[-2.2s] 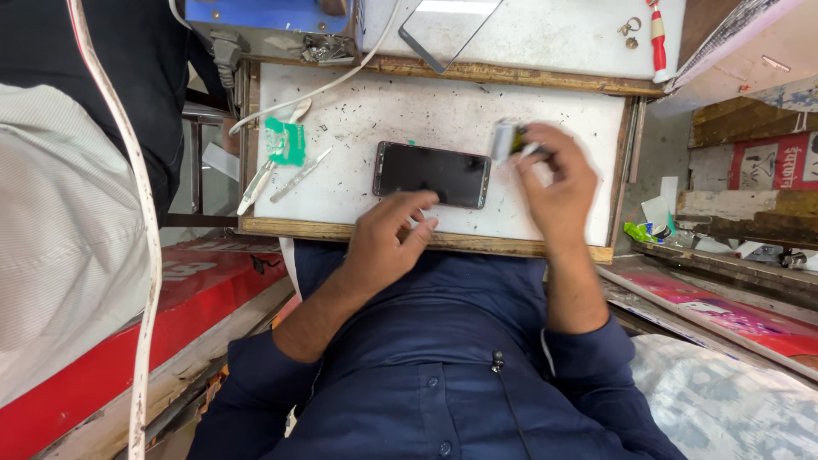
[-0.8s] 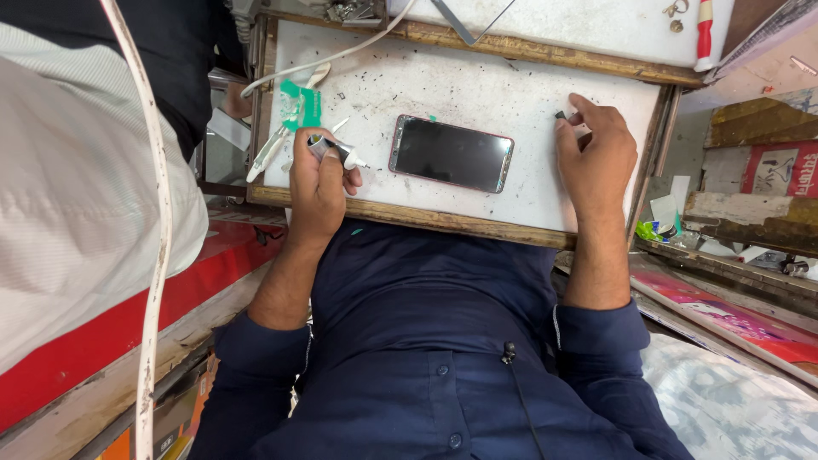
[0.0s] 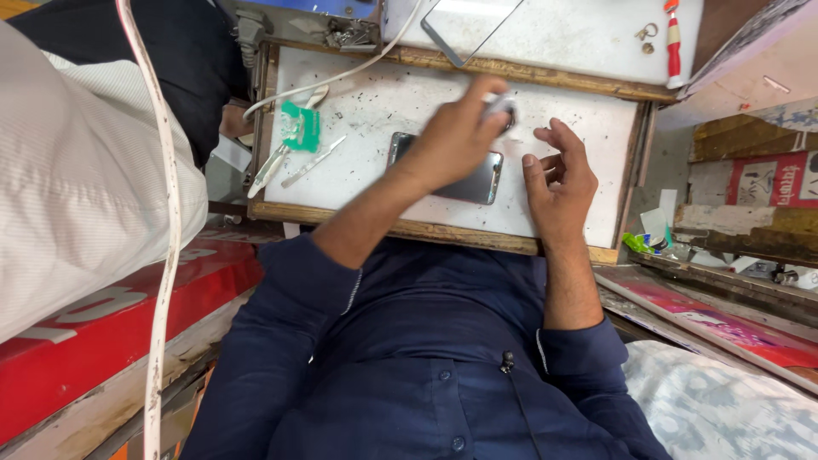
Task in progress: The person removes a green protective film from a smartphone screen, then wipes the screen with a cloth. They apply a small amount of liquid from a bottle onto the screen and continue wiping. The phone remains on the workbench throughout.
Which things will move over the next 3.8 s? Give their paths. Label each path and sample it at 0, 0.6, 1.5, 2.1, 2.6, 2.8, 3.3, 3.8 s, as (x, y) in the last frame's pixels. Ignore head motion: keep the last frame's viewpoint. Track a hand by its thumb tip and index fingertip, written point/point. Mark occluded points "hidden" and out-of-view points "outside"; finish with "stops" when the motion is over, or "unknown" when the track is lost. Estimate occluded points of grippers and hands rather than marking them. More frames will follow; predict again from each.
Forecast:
black smartphone: (463, 179) (463, 179) (463, 179) (463, 179) (463, 179) (463, 179) (463, 179) (451, 161)
rolled-up glue tube: (498, 109) (512, 94) (515, 102) (516, 104) (522, 109) (534, 119) (581, 105) (579, 106)
small black cap: (544, 132) (542, 132) (541, 135) (540, 135) (544, 140) (551, 139) (568, 137) (587, 134)
left hand: (506, 115)/(504, 87) (525, 103)/(515, 93) (524, 109)/(524, 96) (528, 112)/(526, 99) (536, 114)/(526, 95) (544, 130)/(540, 108) (445, 155)/(433, 110) (417, 177)/(409, 131)
right hand: (537, 155)/(556, 126) (535, 133)/(545, 118) (529, 140)/(538, 124) (528, 139)/(538, 124) (531, 142)/(541, 129) (538, 140)/(552, 117) (591, 123)/(609, 101) (498, 157)/(493, 146)

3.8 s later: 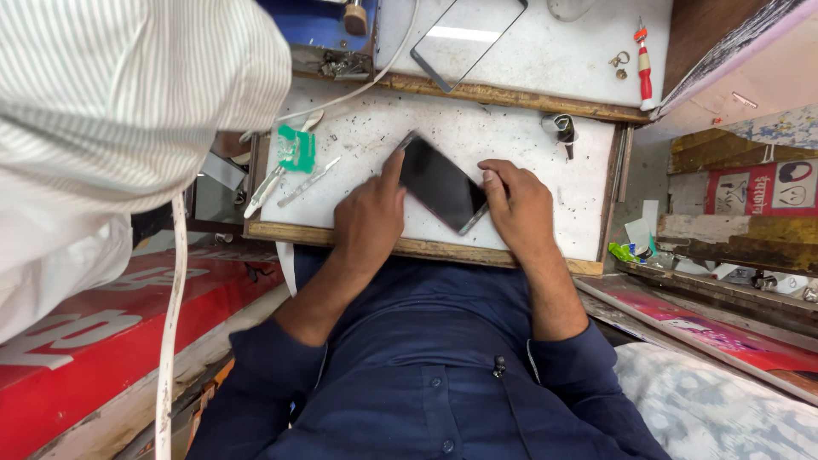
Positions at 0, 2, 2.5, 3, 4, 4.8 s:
pale grey wiping cloth: hidden hidden hidden outside (416, 197) (435, 264)
right hand: (485, 175)/(481, 164) (366, 257)/(358, 230) (419, 265)/(411, 243) (394, 263)/(386, 240) (452, 225)/(448, 190) (430, 237)/(441, 217)

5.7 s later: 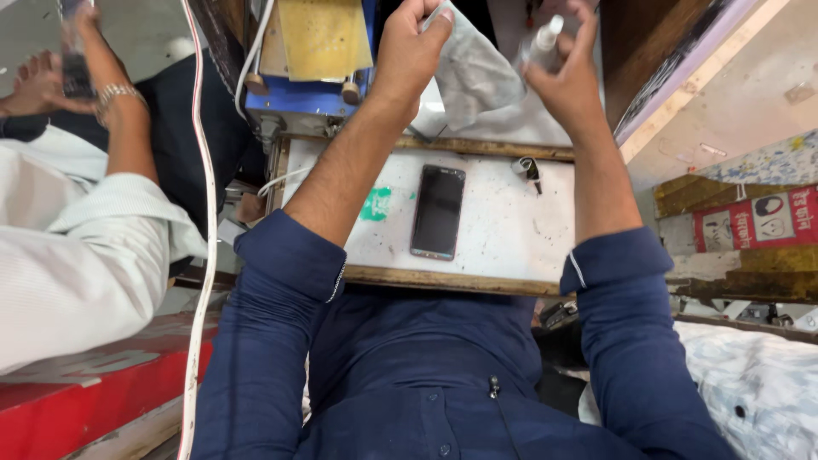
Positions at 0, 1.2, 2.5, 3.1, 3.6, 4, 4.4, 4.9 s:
black smartphone: (437, 212) (437, 212) (437, 212) (439, 206) (451, 188) stops
pale grey wiping cloth: (470, 70) (550, 31) hidden hidden hidden hidden (460, 181) hidden
clear spray bottle: (542, 49) (537, 70) (531, 75) (520, 98) stops
left hand: (449, 8)/(455, 11) outside/(536, 26) unknown
right hand: (521, 66)/(566, 6) (517, 74)/(559, 24) (518, 79)/(556, 34) (472, 184)/(470, 172) (480, 191)/(470, 172) (489, 191)/(497, 152) (489, 192)/(495, 155) (491, 196)/(495, 161)

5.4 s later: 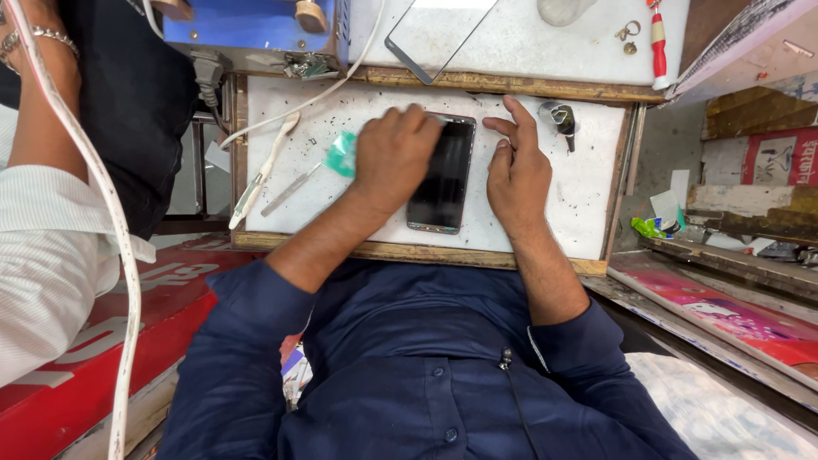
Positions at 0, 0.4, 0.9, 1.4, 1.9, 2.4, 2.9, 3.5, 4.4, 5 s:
pale grey wiping cloth: hidden hidden hidden hidden (474, 120) (457, 150) (439, 179) (422, 166) (429, 108) (439, 120)
left hand: (429, 139)/(434, 130) (462, 146)/(460, 139) (435, 142)/(435, 134) (454, 206)/(457, 195) (459, 140)/(457, 137) (438, 156)/(448, 148) (419, 191)/(431, 178) (415, 184)/(420, 175) (422, 142)/(423, 107) (437, 142)/(439, 111)
right hand: (507, 144)/(513, 98) (502, 144)/(505, 98) (505, 145)/(507, 98) (504, 147)/(501, 97) (506, 150)/(500, 97) (505, 153)/(493, 104) (503, 153)/(488, 107) (503, 156)/(480, 115) (501, 153)/(480, 111) (505, 152)/(511, 90)

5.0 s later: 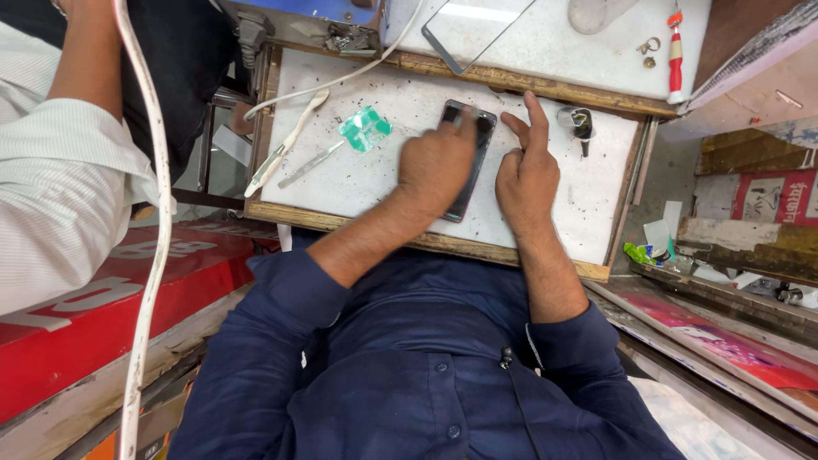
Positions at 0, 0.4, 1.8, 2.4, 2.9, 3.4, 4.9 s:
pale grey wiping cloth: (460, 119) (446, 107) (461, 150) (499, 100) (445, 100) (430, 193) (448, 206)
left hand: (456, 140)/(460, 110) (431, 134)/(435, 108) (459, 188)/(467, 186) (484, 118)/(486, 117) (435, 124)/(435, 119) (416, 209)/(426, 196) (436, 210)/(445, 207)
right hand: (521, 156)/(535, 95) (520, 155)/(523, 99) (523, 156)/(528, 101) (523, 153)/(527, 98) (514, 157)/(514, 102) (504, 155)/(500, 111) (509, 162)/(498, 119)

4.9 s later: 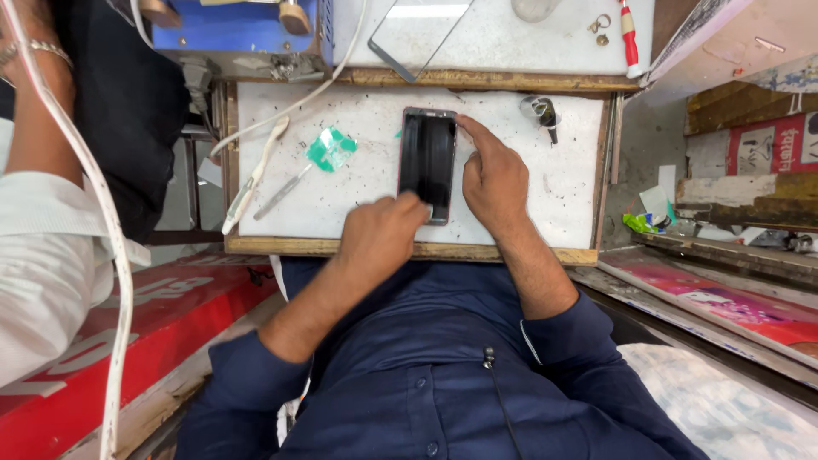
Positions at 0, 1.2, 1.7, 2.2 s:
pale grey wiping cloth: (426, 211) hidden (418, 125) (401, 225)
left hand: (414, 216)/(423, 212) (441, 180)/(443, 180) (410, 129)/(412, 127) (400, 226)/(401, 223)
right hand: (480, 158)/(461, 117) (490, 152)/(478, 105) (485, 156)/(466, 114) (487, 157)/(464, 118)

